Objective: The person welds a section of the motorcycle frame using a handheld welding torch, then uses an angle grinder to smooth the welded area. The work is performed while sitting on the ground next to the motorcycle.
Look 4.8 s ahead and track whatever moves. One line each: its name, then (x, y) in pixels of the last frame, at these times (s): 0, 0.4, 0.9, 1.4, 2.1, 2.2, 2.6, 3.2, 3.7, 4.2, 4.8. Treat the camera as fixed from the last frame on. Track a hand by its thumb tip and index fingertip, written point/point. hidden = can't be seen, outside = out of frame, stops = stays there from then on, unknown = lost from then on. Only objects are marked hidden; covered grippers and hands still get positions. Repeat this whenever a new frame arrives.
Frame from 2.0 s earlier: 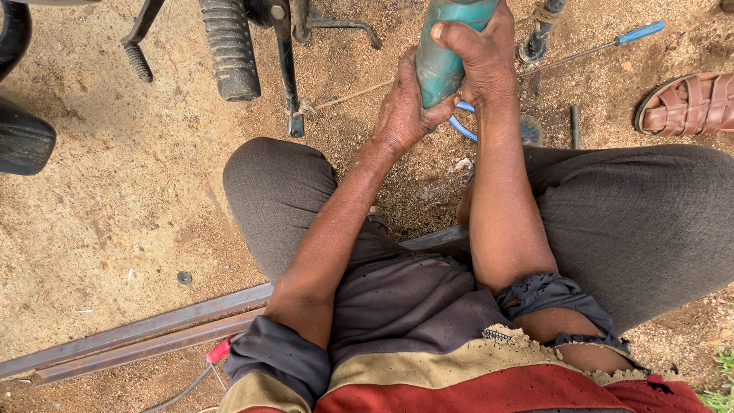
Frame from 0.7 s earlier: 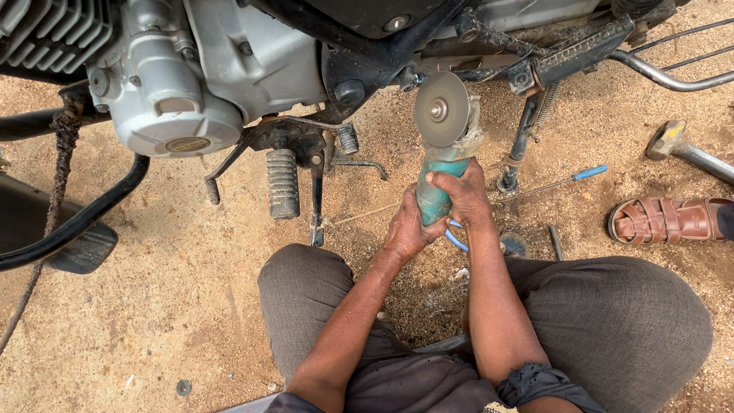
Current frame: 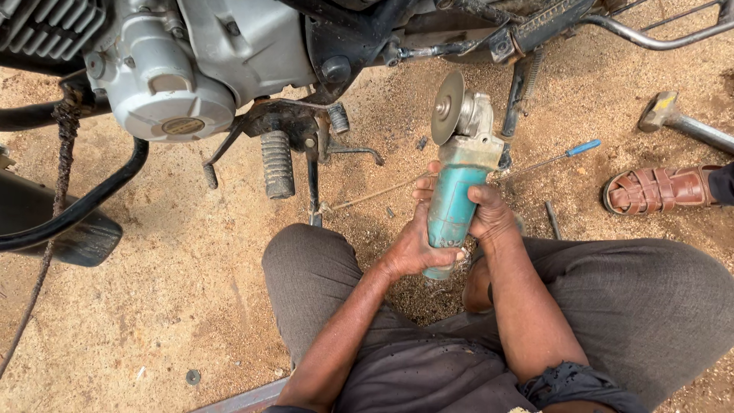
teal angle grinder: (461, 174) (462, 129) (464, 127) (461, 127) (471, 117) (473, 117) (469, 115) (469, 124) (461, 129) (454, 137) (444, 144)
left hand: (463, 252)/(436, 185) (464, 204)/(427, 147) (467, 196)/(440, 128) (468, 196)/(442, 131) (484, 197)/(450, 130) (485, 195)/(449, 130) (482, 192)/(445, 126) (473, 188)/(445, 124) (463, 185)/(459, 143) (467, 195)/(455, 150) (438, 208)/(405, 155)
right hand: (465, 188)/(432, 164) (436, 147)/(465, 113) (440, 134)/(491, 108) (441, 137)/(498, 104) (451, 135)/(487, 100) (449, 131)/(483, 99) (448, 129)/(475, 103) (445, 131)/(500, 102) (437, 131)/(501, 106) (432, 140)/(482, 111) (419, 146)/(438, 133)

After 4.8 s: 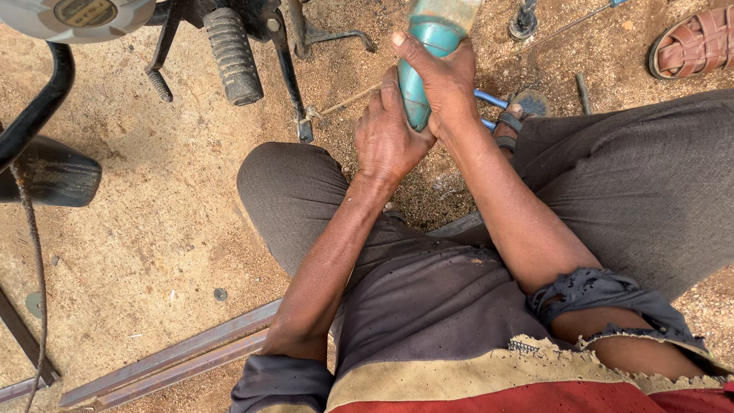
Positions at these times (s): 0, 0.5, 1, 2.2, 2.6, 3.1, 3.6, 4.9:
teal angle grinder: (436, 39) (399, 30) (398, 30) (405, 16) (401, 17) (405, 16) (411, 24) (408, 37)
left hand: (438, 123)/(390, 62) (363, 84)/(385, 16) (370, 93)/(374, 7) (416, 36)/outside (423, 41)/outside (428, 46)/outside (437, 66)/outside (437, 68)/outside
right hand: (404, 45)/(429, 26) (429, 26)/(368, 16) (429, 14)/(363, 15) (408, 22)/(362, 3) (409, 27)/(358, 13) (406, 25)/(365, 7) (411, 29)/(377, 7) (401, 31)/(372, 13)

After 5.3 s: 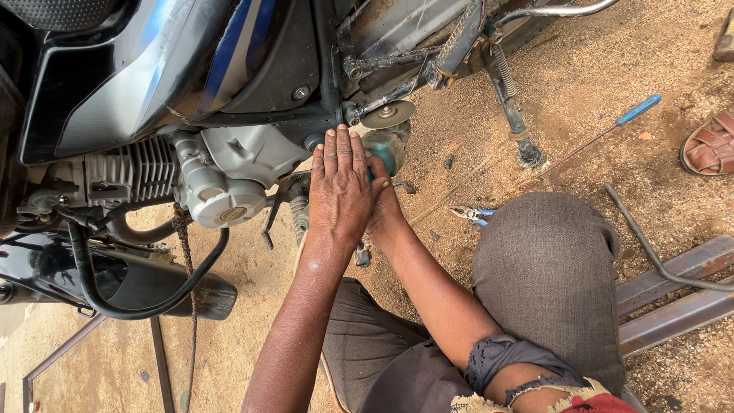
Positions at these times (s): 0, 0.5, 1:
left hand: (387, 180)/(350, 134) (392, 212)/(341, 158) (383, 209)/(339, 159)
right hand: (370, 159)/(355, 148) (379, 156)/(356, 161) (388, 152)/(361, 153)

